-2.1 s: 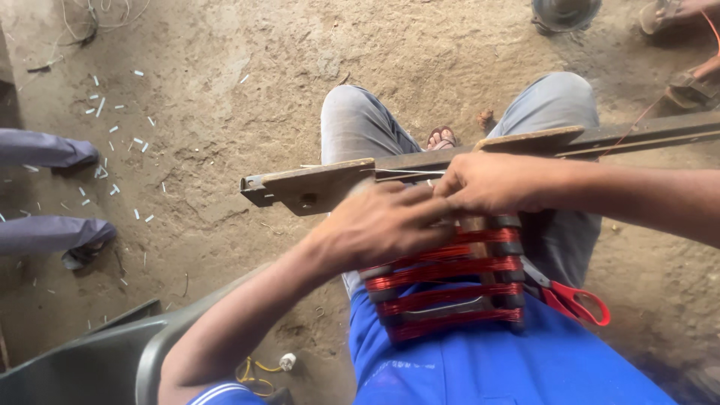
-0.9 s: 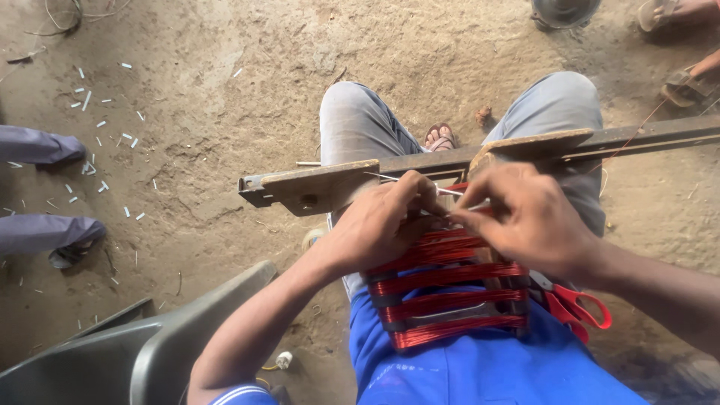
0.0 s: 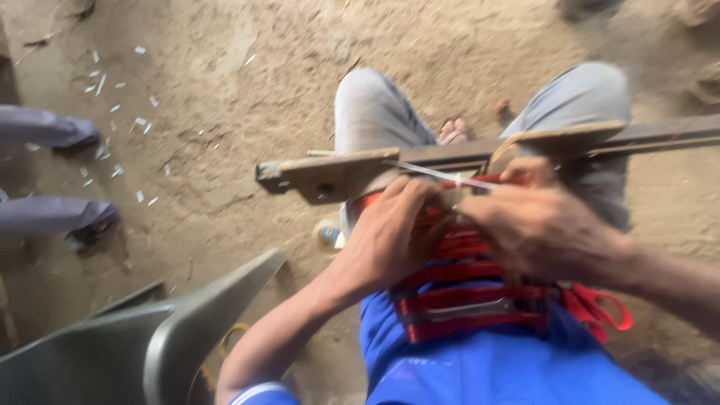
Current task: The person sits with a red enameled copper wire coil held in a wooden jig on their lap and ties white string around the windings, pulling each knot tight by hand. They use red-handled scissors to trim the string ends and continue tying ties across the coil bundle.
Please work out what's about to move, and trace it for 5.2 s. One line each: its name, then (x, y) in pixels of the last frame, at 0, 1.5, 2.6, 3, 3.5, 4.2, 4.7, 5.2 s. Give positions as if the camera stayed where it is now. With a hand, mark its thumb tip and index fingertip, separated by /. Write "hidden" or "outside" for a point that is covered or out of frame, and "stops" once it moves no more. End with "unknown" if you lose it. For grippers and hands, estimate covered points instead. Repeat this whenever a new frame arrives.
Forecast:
white string: (450, 178) (477, 185) (415, 174) (416, 174) (458, 129) (455, 153) stops
left hand: (445, 221)/(441, 196) (425, 221)/(460, 211) (453, 210)/(455, 192) (446, 219)/(454, 196) (446, 228)/(454, 216) (449, 221)/(456, 203) (445, 221)/(447, 199) (439, 214)/(454, 209)
right hand: (479, 227)/(464, 211) (502, 242)/(505, 243) (479, 259)/(468, 232) (478, 211)/(463, 194) (473, 177)/(482, 174) (482, 225)/(469, 203) (465, 220)/(463, 208) (467, 216)/(469, 203)

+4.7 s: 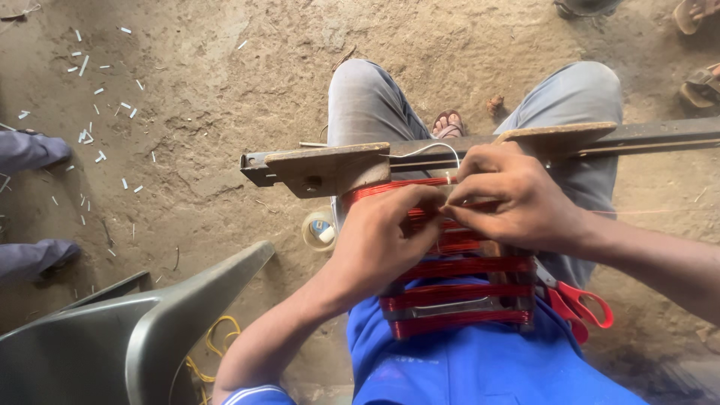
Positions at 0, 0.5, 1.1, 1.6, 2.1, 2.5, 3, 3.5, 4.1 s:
red-handled scissors: (567, 297) (567, 297) (567, 297) (567, 297) (567, 297) (556, 299) (658, 329) (585, 233) (535, 218)
white string: (446, 146) (447, 143) (449, 144) (451, 148) (454, 176) (441, 146) (440, 146) (438, 193) (448, 181)
left hand: (438, 215)/(440, 193) (432, 208)/(447, 204) (451, 233)/(434, 223) (447, 271)/(432, 260) (375, 237)/(371, 216) (445, 220)/(468, 203) (426, 211)/(417, 205) (430, 194)/(423, 186) (448, 173)/(452, 167)
right hand: (458, 215)/(456, 203) (460, 211)/(462, 198) (462, 207)/(471, 197) (458, 199)/(478, 198) (568, 273)/(582, 254) (564, 330)/(572, 301) (608, 343)/(615, 309) (614, 281)/(603, 222) (563, 261)/(555, 220)

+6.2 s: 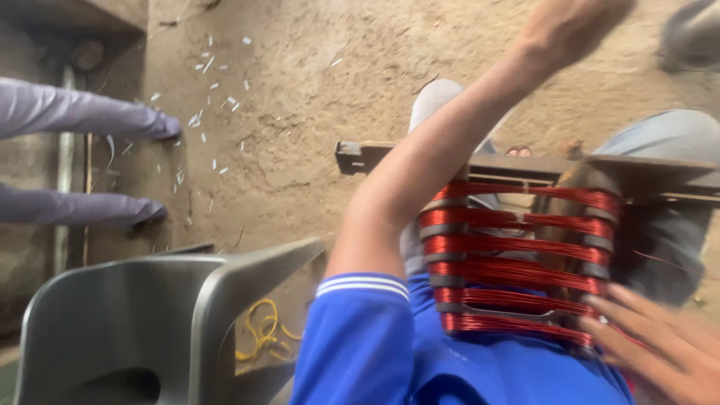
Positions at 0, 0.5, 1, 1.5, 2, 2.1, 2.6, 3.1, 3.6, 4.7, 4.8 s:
white string: hidden hidden hidden hidden hidden hidden hidden hidden (632, 52) (446, 170) (418, 190)
right hand: (594, 345)/(583, 307) (466, 196)/(447, 156) (464, 261)/(412, 238) (430, 232)/(414, 221) (446, 141)/(465, 124) (438, 157)/(447, 148) (415, 191)/(433, 178) (426, 165)/(442, 150) (564, 124)/(603, 87) (480, 176)/(472, 181) (454, 195)/(443, 196)

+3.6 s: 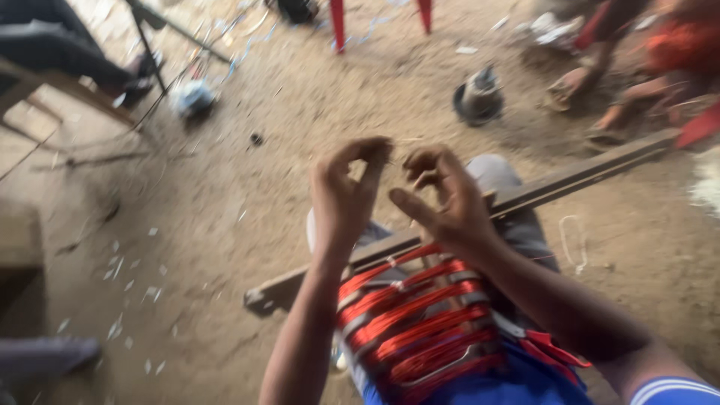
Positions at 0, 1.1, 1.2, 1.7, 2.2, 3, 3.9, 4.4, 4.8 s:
white string: (405, 146) (345, 264) (335, 291) (464, 339) (359, 350) hidden hidden (403, 336) (458, 364)
left hand: (385, 151)/(384, 140) (337, 278)/(337, 274) (321, 303)/(320, 307) (356, 387)/(325, 344) (482, 351)/(462, 300) (427, 324)/(439, 305) (412, 303)/(402, 279) (484, 393)/(487, 330) outside/(424, 398)
right hand: (399, 199)/(408, 168) (363, 258)/(362, 264) (355, 282)/(349, 286) (508, 328)/(494, 315) (462, 283)/(448, 266) (439, 289)/(434, 292) (455, 302)/(430, 279) (527, 307)/(511, 298) (496, 291)/(475, 276)

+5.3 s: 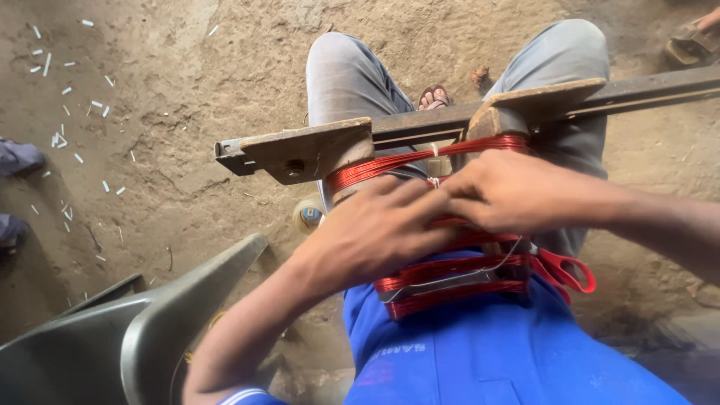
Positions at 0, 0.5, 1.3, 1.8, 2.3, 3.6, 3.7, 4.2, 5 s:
white string: (461, 276) (459, 265) (449, 267) (452, 267) (452, 254) (459, 258) (461, 261) (465, 237) (456, 226)
left hand: (422, 246)/(447, 231) (428, 202)/(432, 191) (424, 252)/(427, 246) (422, 244)/(448, 228) (441, 234)/(435, 215) (457, 248)/(446, 217) (449, 229)/(453, 215) (445, 214)/(446, 198) (439, 210)/(455, 200)
right hand: (450, 210)/(440, 212) (467, 208)/(463, 189) (459, 215)/(429, 215) (457, 217)/(446, 220) (465, 245)/(435, 220) (464, 222)/(460, 218) (464, 226)/(458, 224) (479, 275)/(477, 255) (464, 279)/(474, 279)

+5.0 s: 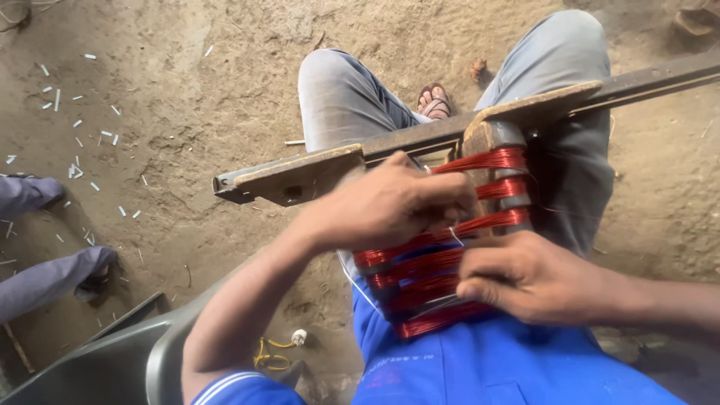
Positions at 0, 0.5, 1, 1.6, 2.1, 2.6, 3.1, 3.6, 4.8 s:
red-handled scissors: (564, 293) (564, 293) (564, 293) (564, 293) (564, 293) (564, 293) (564, 293) (564, 293) (555, 269)
white string: (457, 239) (462, 284) (459, 260) (459, 259) (449, 262) (448, 264) (455, 244) (448, 281) hidden
left hand: (438, 225)/(453, 213) (442, 247)/(451, 235) (434, 256)/(448, 237) (428, 242)/(442, 223) (434, 245)/(438, 228) (431, 245)/(442, 227) (435, 292)/(426, 279) (408, 240)/(384, 241) (448, 258)/(466, 243)
right hand: (467, 294)/(478, 292) (479, 241)/(465, 219) (462, 202)/(470, 200) (476, 237)/(472, 210) (454, 238)/(460, 224) (463, 233)/(458, 221) (471, 213)/(489, 215) (497, 400)/(473, 374) (563, 298)/(575, 270)

